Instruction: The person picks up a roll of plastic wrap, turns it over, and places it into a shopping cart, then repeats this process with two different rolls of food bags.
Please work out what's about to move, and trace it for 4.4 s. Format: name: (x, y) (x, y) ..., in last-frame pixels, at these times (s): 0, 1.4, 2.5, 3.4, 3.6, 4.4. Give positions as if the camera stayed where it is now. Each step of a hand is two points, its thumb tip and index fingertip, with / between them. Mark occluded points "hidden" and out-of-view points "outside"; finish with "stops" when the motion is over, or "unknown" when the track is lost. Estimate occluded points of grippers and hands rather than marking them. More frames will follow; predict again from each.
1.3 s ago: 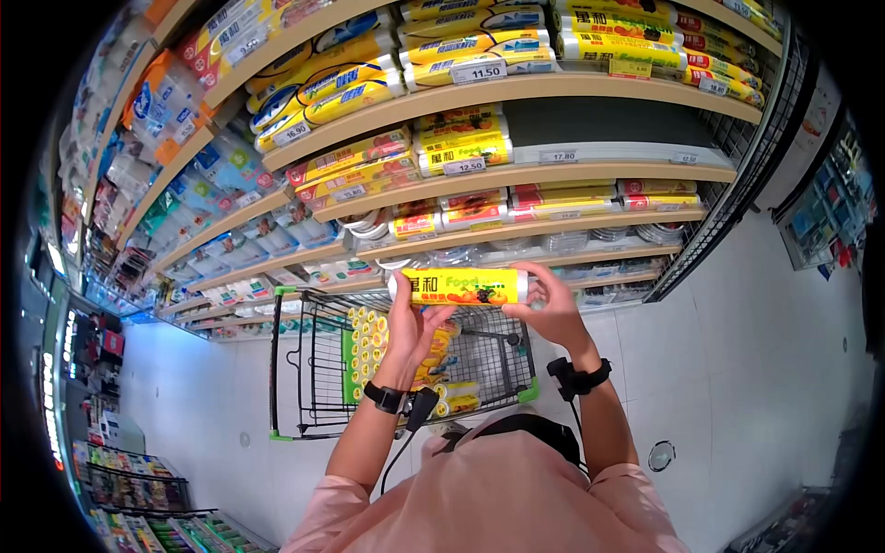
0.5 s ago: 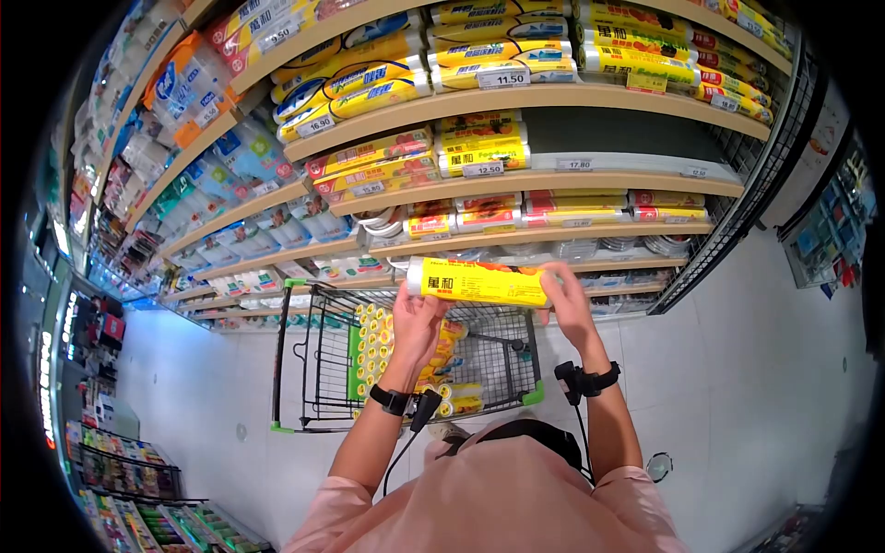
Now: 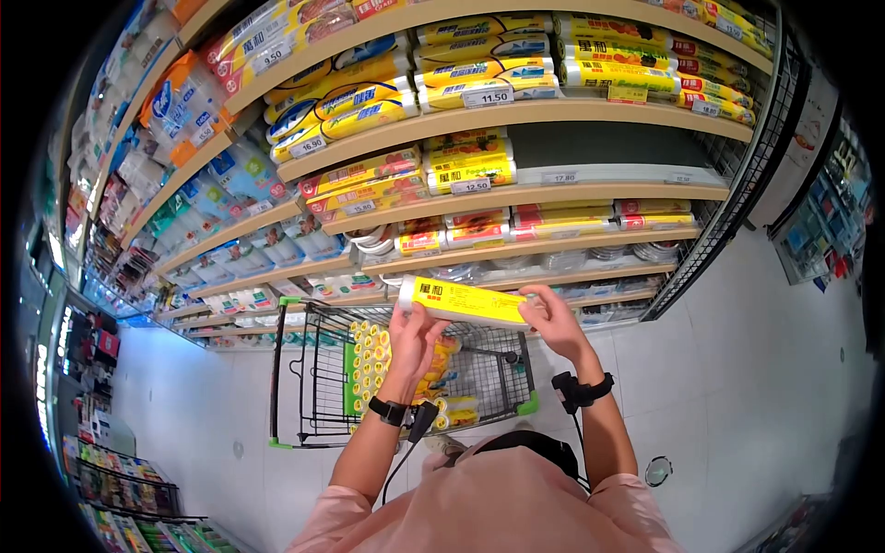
yellow roll of food bags: (467, 303) (499, 314) (510, 320) (484, 316) (500, 302) (562, 159)
left hand: (420, 303)/(423, 293) (458, 344)/(445, 311) (460, 332)/(478, 337) (459, 307)/(466, 304) (476, 298)/(479, 293) (478, 182)/(457, 159)
right hand: (520, 310)/(520, 294) (526, 330)/(519, 308) (515, 329)/(509, 309) (524, 328)/(522, 313) (548, 315)/(545, 308) (595, 183)/(589, 185)

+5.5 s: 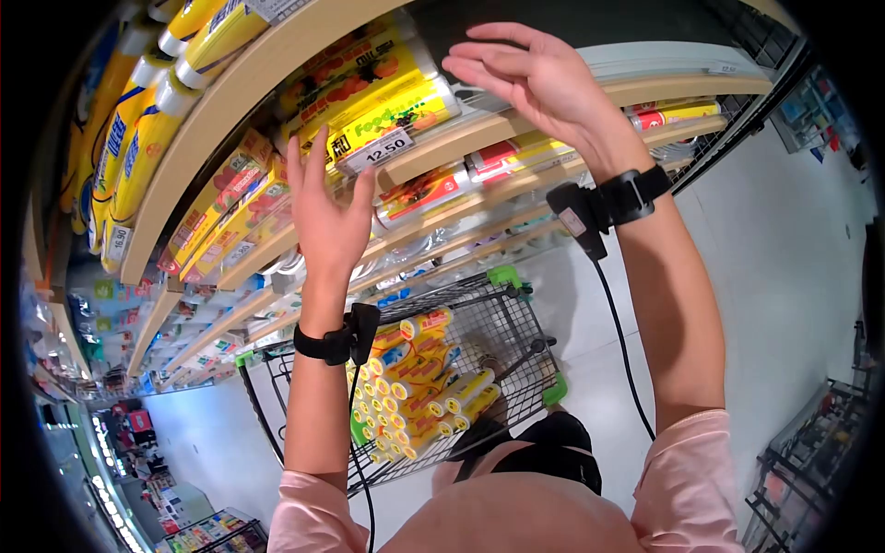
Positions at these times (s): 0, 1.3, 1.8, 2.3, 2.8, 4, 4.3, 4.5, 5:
yellow roll of food bags: (470, 391) (470, 391) (466, 390) (467, 385) (460, 368) (465, 472) (426, 449) (428, 459) (440, 434)
left hand: (366, 169)/(326, 129) (408, 460)/(401, 448) (383, 477)/(377, 468) (374, 474)/(368, 466) (419, 449)/(409, 437) (471, 472)/(423, 471) (470, 502)/(412, 460) (439, 508)/(398, 450) (488, 495)/(416, 455)
right hand: (488, 52)/(471, 36) (501, 390)/(498, 384) (455, 407)/(447, 391) (464, 395)/(457, 379) (464, 378)/(471, 345) (472, 514)/(455, 493) (489, 505)/(459, 446) (491, 504)/(460, 446) (473, 495)/(467, 443)

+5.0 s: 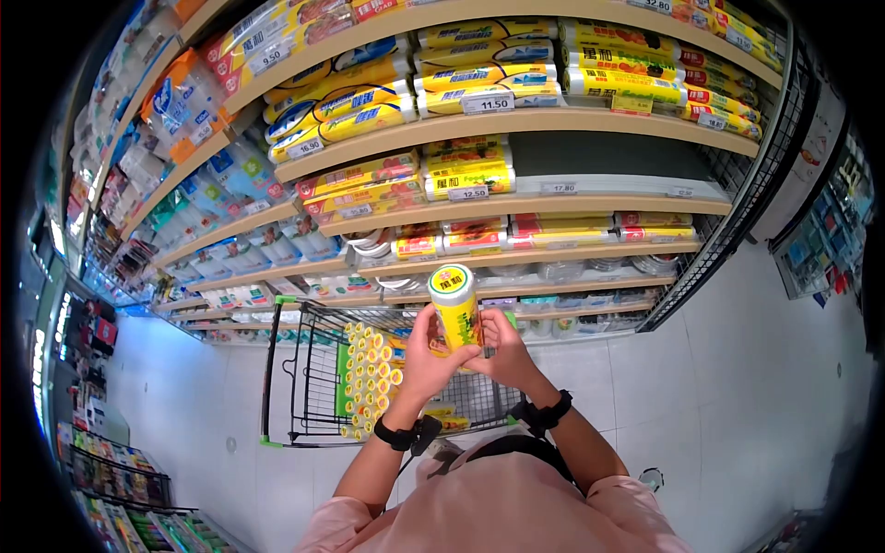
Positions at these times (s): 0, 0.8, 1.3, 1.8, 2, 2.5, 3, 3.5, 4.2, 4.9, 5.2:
yellow roll of food bags: (458, 312) (420, 317) (419, 324) (429, 333) (430, 332) (447, 334) (452, 334) (493, 317) (520, 269) (516, 136) hidden
left hand: (474, 347)/(447, 305) (419, 325)/(401, 306) (407, 331)/(412, 324) (427, 351)/(421, 329) (426, 347)/(423, 328) (413, 323)/(441, 323) (413, 334)/(449, 335) (443, 323)/(459, 320) (458, 256)/(477, 261) (404, 282)/(420, 280) (385, 281)/(399, 278)
right hand: (460, 362)/(471, 320) (459, 356)/(463, 318) (473, 343)/(473, 308) (480, 337)/(474, 314) (479, 351)/(479, 312) (458, 368)/(459, 317) (455, 360)/(467, 310) (530, 319)/(533, 298) (561, 287)/(556, 277) (531, 139)/(529, 140) (510, 108)/(505, 111)

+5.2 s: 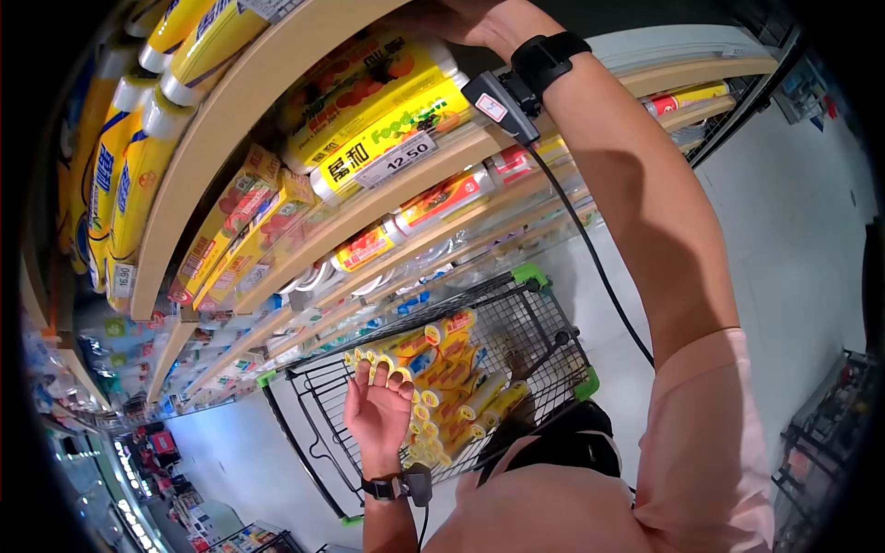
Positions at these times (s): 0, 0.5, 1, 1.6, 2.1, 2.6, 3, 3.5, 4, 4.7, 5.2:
yellow roll of food bags: (502, 408) (502, 408) (502, 408) (502, 408) (500, 408) (496, 412) (515, 375) (486, 393) (481, 444) (465, 465) (482, 468)
left hand: (348, 378)/(365, 363) (364, 399)/(376, 394) (411, 462)/(417, 471) (416, 485)/(417, 482) (396, 492)/(398, 490) (386, 492)/(388, 492) (413, 475)/(417, 476) (444, 445)/(452, 437) (464, 524)/(446, 485) (436, 522)/(432, 499) (487, 545)/(452, 515)
right hand: outside (559, 72)/(540, 56) (572, 364)/(569, 356) (520, 402)/(518, 396) (493, 418)/(487, 408) (499, 424)/(496, 403) (508, 388)/(515, 361) (561, 403)/(554, 374) (596, 430)/(566, 395) (569, 500)/(571, 468) (584, 475)/(556, 425)

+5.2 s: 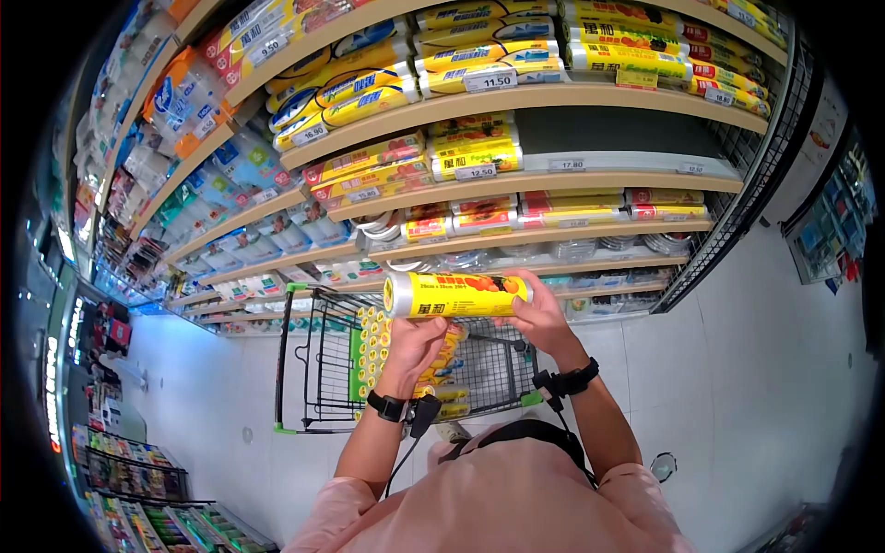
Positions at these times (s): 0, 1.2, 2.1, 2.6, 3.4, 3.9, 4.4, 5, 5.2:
yellow roll of food bags: (458, 294) (459, 298) (497, 304) (501, 294) (525, 138) hidden hidden hidden hidden
left hand: (445, 319)/(438, 286) (418, 301)/(439, 294) (458, 313)/(478, 317) (459, 293)/(476, 300) (447, 236)/(454, 227) (407, 259)/(416, 251) (403, 264)/(413, 260) (392, 337)/(400, 340) (396, 352)/(404, 357)
right hand: (511, 300)/(504, 274) (499, 324)/(514, 274) (525, 305)/(528, 287) (547, 304)/(542, 296) (538, 156)/(550, 145) (507, 92)/(514, 86) (531, 118)/(531, 113) (529, 323)/(530, 323) (536, 340)/(536, 340)

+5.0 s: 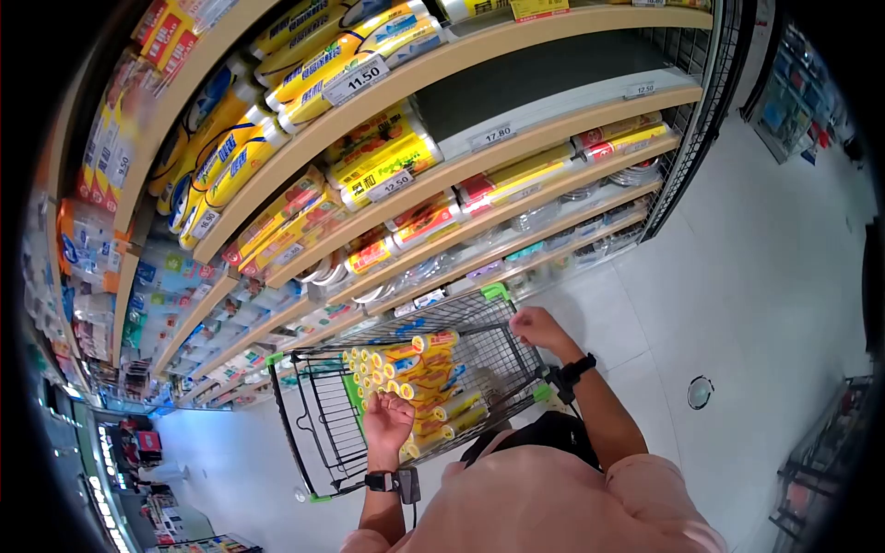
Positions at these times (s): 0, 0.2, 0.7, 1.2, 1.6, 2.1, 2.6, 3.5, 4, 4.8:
yellow roll of food bags: (459, 405) (459, 405) (459, 405) (459, 405) (459, 405) (452, 406) (481, 379) (441, 349) (435, 343) (426, 345)
left hand: (373, 393)/(380, 397) (382, 407)/(390, 413) (376, 434)/(384, 441) (341, 436)/(344, 441) (327, 444)/(328, 448) (324, 442)/(325, 446) (351, 416)/(354, 423) (394, 387)/(388, 361) (380, 388)/(374, 360) (376, 402)/(345, 360)
right hand: (510, 326)/(511, 324) (524, 341)/(524, 340) (512, 360)/(512, 360) (476, 377)/(478, 377) (445, 406)/(445, 403) (443, 415)/(440, 408) (467, 375)/(476, 355) (500, 344)/(489, 296) (501, 328)/(488, 299) (497, 349)/(483, 285)

